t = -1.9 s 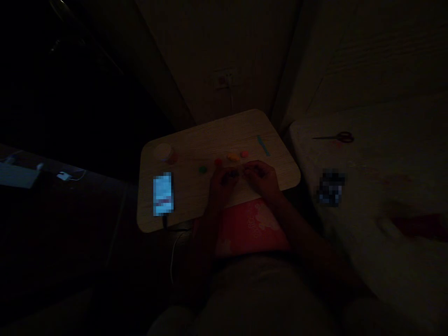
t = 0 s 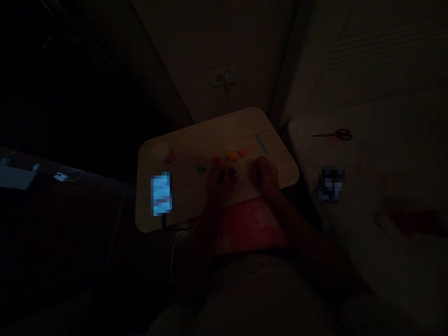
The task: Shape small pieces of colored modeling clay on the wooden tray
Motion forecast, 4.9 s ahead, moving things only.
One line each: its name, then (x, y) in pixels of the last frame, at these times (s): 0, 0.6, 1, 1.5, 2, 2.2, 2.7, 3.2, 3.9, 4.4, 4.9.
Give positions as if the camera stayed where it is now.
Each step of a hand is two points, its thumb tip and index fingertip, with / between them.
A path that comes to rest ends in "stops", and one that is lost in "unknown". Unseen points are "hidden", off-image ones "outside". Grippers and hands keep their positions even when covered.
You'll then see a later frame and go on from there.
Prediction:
left hand: (236, 175)/(231, 170) (235, 175)/(231, 170) (237, 176)/(232, 172) (234, 175)/(232, 173) (236, 175)/(234, 173) (237, 176)/(235, 172) (237, 176)/(232, 172) (237, 176)/(234, 171) (235, 174)/(235, 172) (222, 171)/(223, 168) (234, 172)/(231, 167)
right hand: (259, 158)/(257, 171) (251, 161)/(250, 167) (252, 160)/(252, 169) (242, 171)/(244, 169) (240, 173)/(238, 173) (241, 173)/(238, 172) (241, 173)/(241, 171) (241, 173)/(242, 171) (241, 172)/(239, 170) (238, 175)/(236, 171) (241, 171)/(238, 166)

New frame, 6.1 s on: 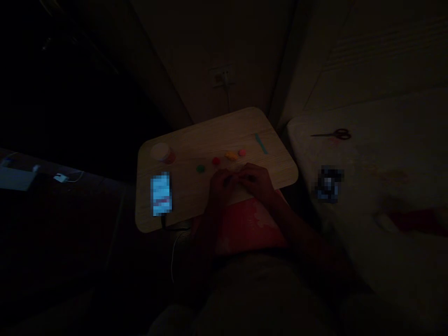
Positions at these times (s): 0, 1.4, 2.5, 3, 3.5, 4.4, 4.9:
left hand: (238, 176)/(236, 180) (228, 172)/(229, 181) stops
right hand: (235, 179)/(234, 179) (246, 166)/(241, 167) (250, 162)/(246, 158) (249, 163)/(253, 169) (264, 157)/(260, 169) (252, 161)/(255, 168) (250, 162)/(247, 163)

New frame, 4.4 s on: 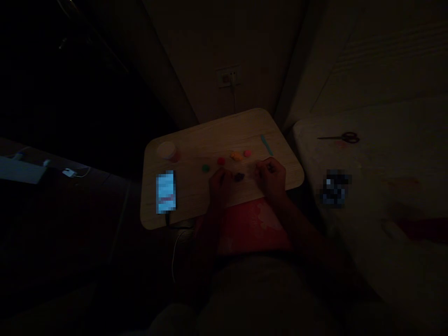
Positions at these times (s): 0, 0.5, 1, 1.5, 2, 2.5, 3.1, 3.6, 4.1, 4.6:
right hand: (257, 162)/(260, 169) (255, 162)/(252, 163) (257, 162)/(255, 156) (254, 165)/(256, 161) (254, 164)/(253, 165) (264, 158)/(261, 174) (257, 161)/(253, 160) (259, 159)/(258, 170) (265, 158)/(264, 169) (256, 161)/(254, 161)

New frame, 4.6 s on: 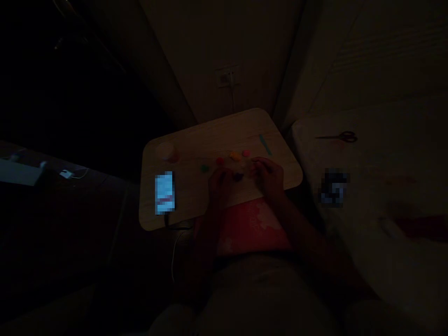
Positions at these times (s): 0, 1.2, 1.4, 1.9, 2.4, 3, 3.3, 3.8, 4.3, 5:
left hand: (231, 170)/(232, 176) (243, 178)/(238, 174) (244, 180)/(239, 177) (240, 174)/(236, 174) stops
right hand: (255, 161)/(252, 161) (253, 163)/(251, 159) (251, 165)/(252, 162) (257, 160)/(255, 169) (256, 160)/(254, 163) (253, 164)/(253, 163) (254, 163)/(256, 167) (254, 162)/(254, 158) (255, 161)/(252, 162) (257, 159)/(253, 162)

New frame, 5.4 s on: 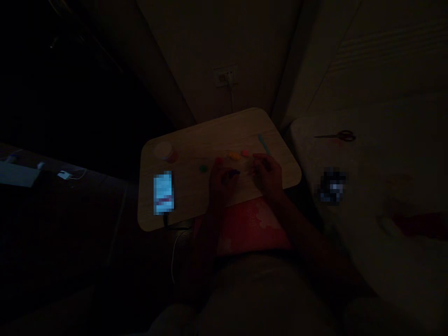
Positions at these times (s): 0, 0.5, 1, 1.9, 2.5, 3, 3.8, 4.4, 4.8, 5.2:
left hand: (237, 174)/(233, 173) (237, 174)/(233, 173) (236, 174)/(233, 173) (240, 176)/(236, 173) (239, 176)/(236, 174) (237, 175)/(235, 171) (240, 176)/(236, 175) (240, 176)/(235, 175) (239, 176)/(236, 172) (226, 173)/(224, 169)
right hand: (254, 161)/(253, 159) (250, 164)/(252, 161) (254, 161)/(253, 168) (243, 172)/(243, 171) (242, 172)/(239, 172) (242, 171)/(240, 168) (242, 173)/(241, 171) (240, 173)/(238, 171) (240, 173)/(237, 170) (242, 176)/(237, 171)

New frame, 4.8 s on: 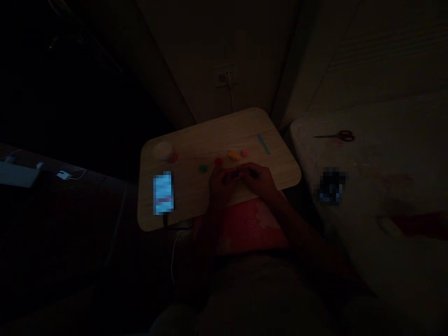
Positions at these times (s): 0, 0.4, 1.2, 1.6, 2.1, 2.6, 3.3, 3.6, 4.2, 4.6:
left hand: (239, 176)/(236, 172) (225, 173)/(224, 169) (237, 175)/(235, 168) (240, 177)/(241, 181) (240, 176)/(240, 183) (239, 174)/(241, 181) (234, 172)/(231, 185) stops
right hand: (239, 173)/(237, 170) (241, 176)/(237, 171) (237, 178)/(233, 171) (238, 179)/(234, 174) (238, 179)/(236, 179) (238, 176)/(237, 179) (249, 167)/(245, 170) (250, 165)/(244, 167) (248, 168)/(249, 171) (252, 163)/(248, 163)

